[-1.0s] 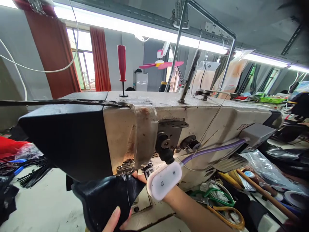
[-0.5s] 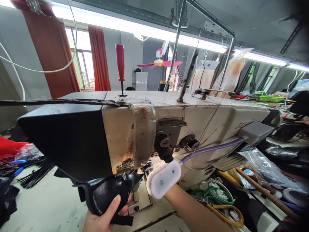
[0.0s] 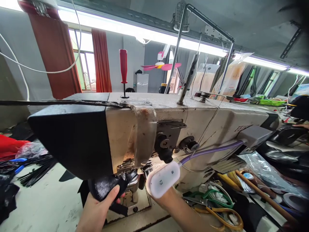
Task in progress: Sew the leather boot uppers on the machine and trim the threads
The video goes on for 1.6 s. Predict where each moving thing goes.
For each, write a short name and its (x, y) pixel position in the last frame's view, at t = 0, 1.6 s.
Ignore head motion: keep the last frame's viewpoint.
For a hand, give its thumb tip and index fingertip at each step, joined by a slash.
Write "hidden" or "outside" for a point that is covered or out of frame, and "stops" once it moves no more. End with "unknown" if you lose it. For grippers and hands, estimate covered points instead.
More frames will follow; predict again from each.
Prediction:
black leather boot upper: (104, 188) (84, 201)
left hand: (120, 182)/(118, 187) (119, 192)/(116, 191)

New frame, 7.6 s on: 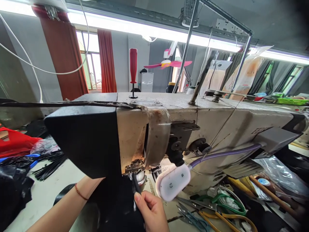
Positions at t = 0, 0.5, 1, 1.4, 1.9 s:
black leather boot upper: (116, 206) (114, 182) (130, 208) (132, 208) (135, 209)
right hand: (136, 192)/(141, 209) (136, 195)/(137, 211) (134, 186)/(133, 200) (141, 188)/(136, 186) (143, 189)/(135, 180)

